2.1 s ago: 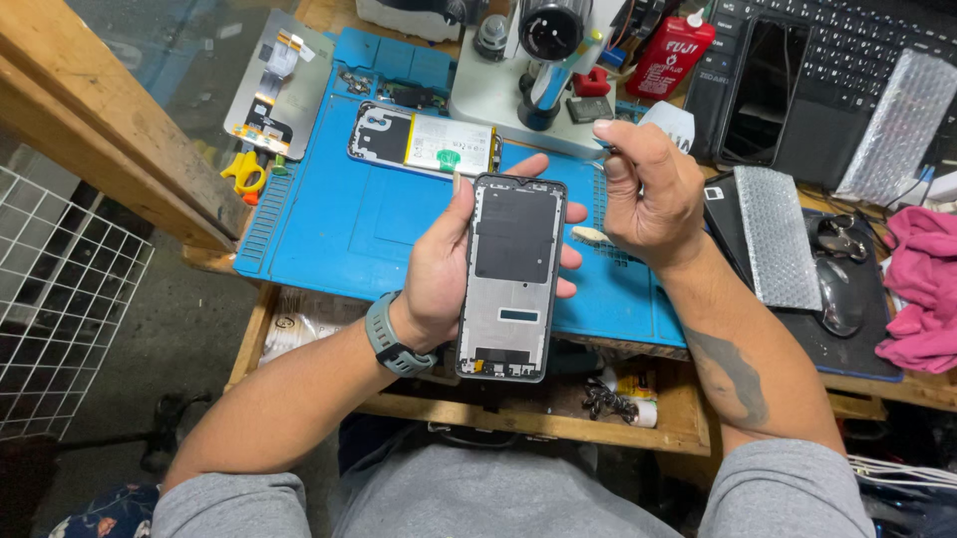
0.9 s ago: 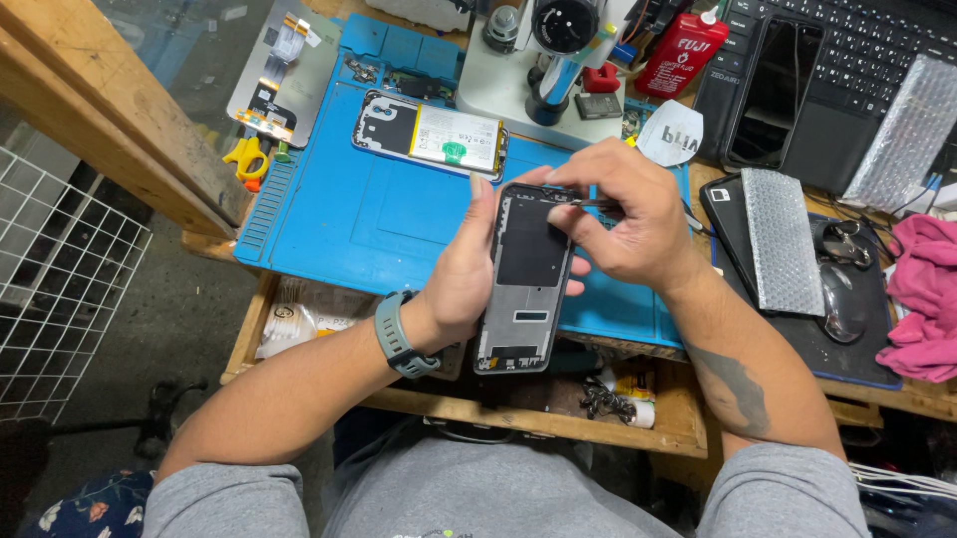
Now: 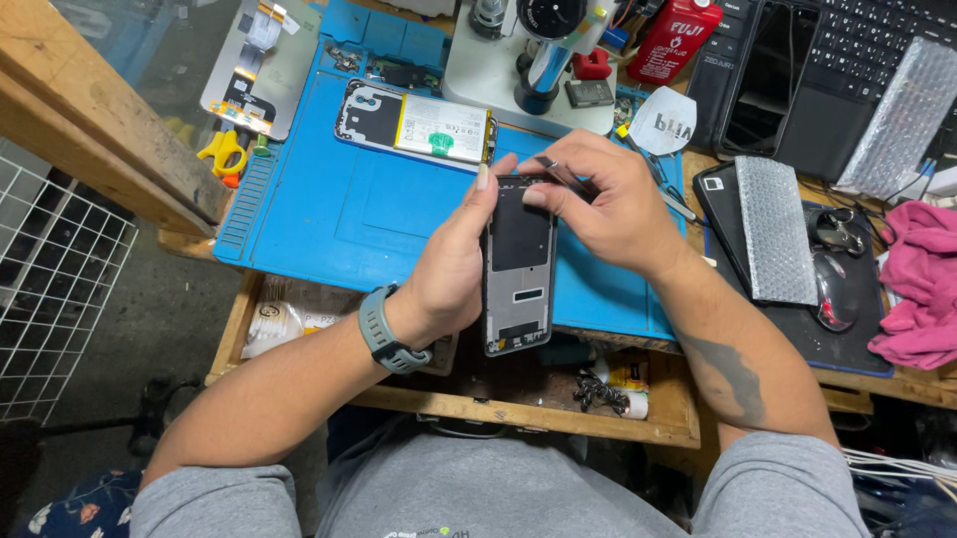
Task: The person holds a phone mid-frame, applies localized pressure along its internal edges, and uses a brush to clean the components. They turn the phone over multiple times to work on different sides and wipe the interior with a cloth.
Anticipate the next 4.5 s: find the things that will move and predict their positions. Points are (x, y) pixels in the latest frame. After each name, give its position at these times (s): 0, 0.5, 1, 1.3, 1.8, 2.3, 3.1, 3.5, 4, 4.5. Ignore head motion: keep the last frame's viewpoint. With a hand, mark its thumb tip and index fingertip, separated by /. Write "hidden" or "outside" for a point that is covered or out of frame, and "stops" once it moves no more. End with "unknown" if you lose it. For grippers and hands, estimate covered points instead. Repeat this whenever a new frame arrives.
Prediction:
black and silver phone mid-frame: (520, 266) (491, 175) (541, 161) (537, 171) (539, 177) stops
thin metal scraping tool: (565, 176) (558, 200) (591, 161) (586, 164) (586, 158) (576, 159) hidden hidden hidden hidden
left hand: (480, 176)/(523, 157) (419, 157)/(422, 87) (471, 213)/(479, 94) (469, 224)/(467, 122) (450, 206)/(469, 134) (458, 195)/(465, 122) (461, 183)/(481, 137) (466, 170)/(491, 141) (466, 172)/(490, 140) (457, 169)/(492, 141)
right hand: (532, 197)/(534, 172) (510, 270)/(527, 190) (567, 212)/(584, 147) (557, 220)/(575, 153) (562, 226)/(581, 156) (555, 225)/(561, 157) (526, 192)/(525, 172) (487, 199)/(491, 183) stops

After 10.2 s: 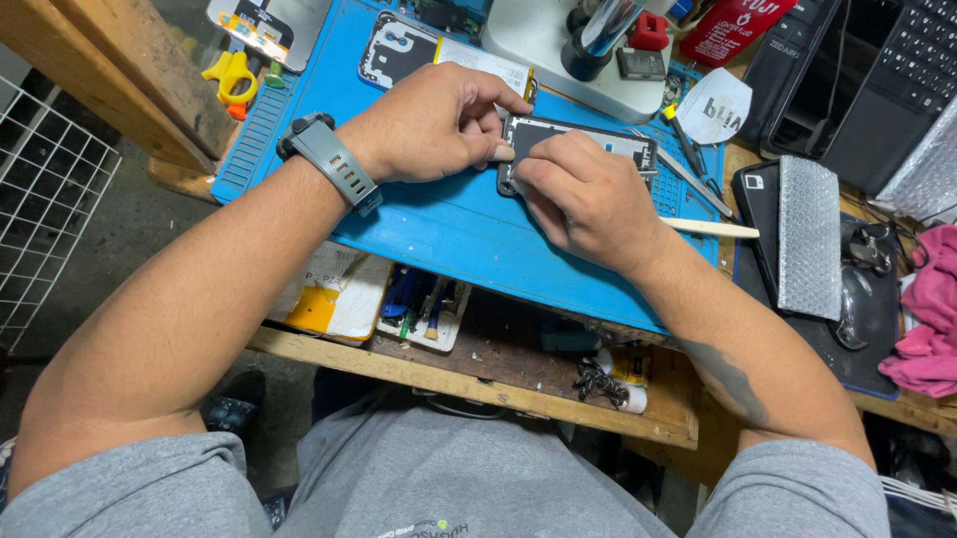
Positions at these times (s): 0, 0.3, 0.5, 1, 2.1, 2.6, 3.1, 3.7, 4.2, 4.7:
black and silver phone mid-frame: (577, 161) (576, 161) (574, 161) (572, 159) (591, 216) (541, 256) (535, 262) (536, 255) (541, 257) (553, 262)
thin metal scraping tool: hidden hidden hidden (651, 121) (739, 234) (685, 256) hidden hidden hidden hidden
left hand: (496, 145)/(523, 116) (501, 149)/(523, 116) (501, 150)/(524, 115) (504, 153)/(525, 117) (505, 263)/(498, 131) (535, 375)/(497, 215) (540, 367)/(517, 237) (526, 352)/(506, 246) (530, 354)/(508, 248) (526, 360)/(514, 251)
right hand: (522, 193)/(522, 177) (517, 184)/(520, 167) (514, 184)/(519, 167) (545, 181)/(528, 171) (568, 235)/(621, 222) (499, 256)/(567, 222) (550, 138)/(552, 129) (543, 160)/(545, 152) (536, 170)/(536, 161) (545, 170)/(544, 161)

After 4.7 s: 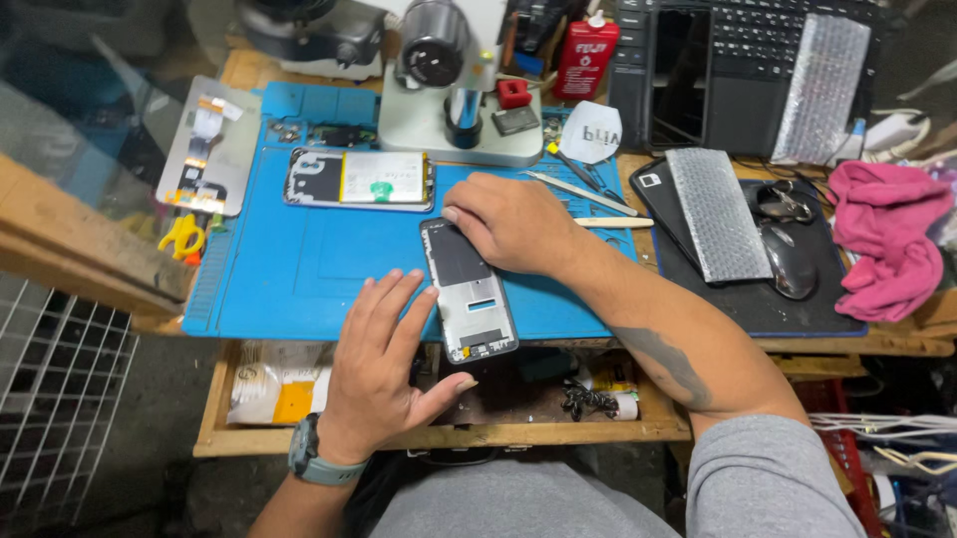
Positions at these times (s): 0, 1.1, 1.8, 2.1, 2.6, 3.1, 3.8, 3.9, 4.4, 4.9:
thin metal scraping tool: hidden hidden (533, 192) (529, 194) (527, 196) (529, 200) (528, 198) (528, 200) (532, 204) (555, 197)
right hand: (450, 216)/(449, 209) (439, 219)/(438, 207) (430, 219)/(434, 209) (426, 222)/(430, 212) (425, 228)/(427, 214) (424, 224)/(430, 215) (425, 222)/(431, 213) (423, 225)/(429, 216) (425, 225)/(433, 217) (444, 195)/(451, 190)

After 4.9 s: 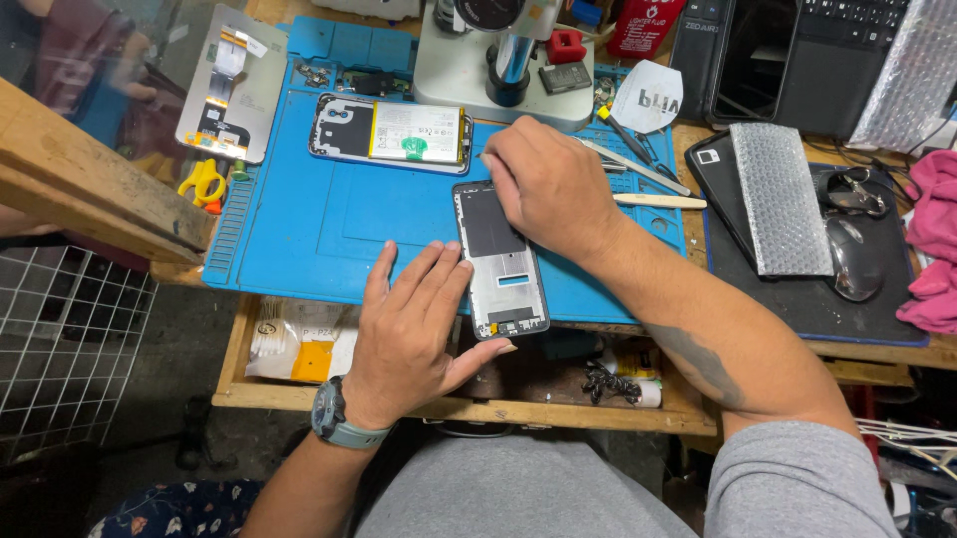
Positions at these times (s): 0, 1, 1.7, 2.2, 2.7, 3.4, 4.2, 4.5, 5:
black and silver phone mid-frame: (501, 259) (512, 253) (470, 251) (460, 250) (462, 254) stops
thin metal scraping tool: (613, 167) (560, 150) stops
cream toothbrush: (637, 199) (611, 199) (594, 144) (588, 175) (572, 204) (569, 178) (567, 201) (628, 127) (574, 181)
left hand: (508, 346)/(464, 266) (561, 270)/(503, 200) (470, 290)/(490, 234) (509, 290)/(498, 251) (555, 344)/(517, 241) (515, 304)/(515, 249) (525, 305)/(516, 247) (532, 333)/(508, 260) (504, 305)/(460, 228)
right hand: (489, 160)/(497, 155) (613, 219)/(631, 199) (600, 150)/(600, 136) (597, 178)/(601, 174) (579, 209)/(587, 203) (579, 182)/(586, 175) (574, 205)/(587, 196) (636, 132)/(649, 130) (573, 176)/(589, 160)

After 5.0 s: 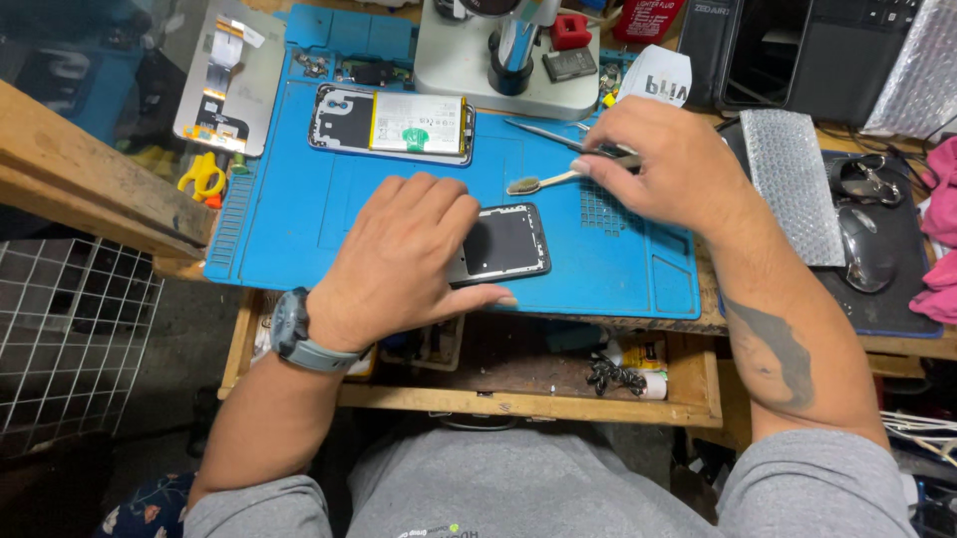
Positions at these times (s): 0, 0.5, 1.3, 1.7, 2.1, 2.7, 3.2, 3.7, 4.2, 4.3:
black and silver phone mid-frame: (468, 248) (479, 243) (491, 241) (506, 212) (489, 172) (525, 187) (518, 169) (528, 184) stops
thin metal scraping tool: (570, 143) (583, 138) (560, 123) (575, 89) (603, 143) (625, 125) (612, 105) hidden hidden hidden
left hand: (507, 300)/(461, 221) (526, 303)/(476, 265) (505, 298)/(470, 226) (507, 261)/(473, 178) (522, 229)/(441, 114) (445, 25)/(546, 42) (492, 25)/(581, 54) (499, 55)/(561, 78) (494, 57)/(552, 80) (493, 59)/(550, 78)
right hand: (579, 166)/(595, 148) (582, 146)/(596, 131) (566, 142)/(570, 126) (587, 111)/(579, 87) (556, 174)/(561, 82) (566, 140)/(541, 112) (535, 153)/(593, 61) (578, 111)/(561, 63) (522, 115)/(525, 78) (523, 113)/(527, 76)

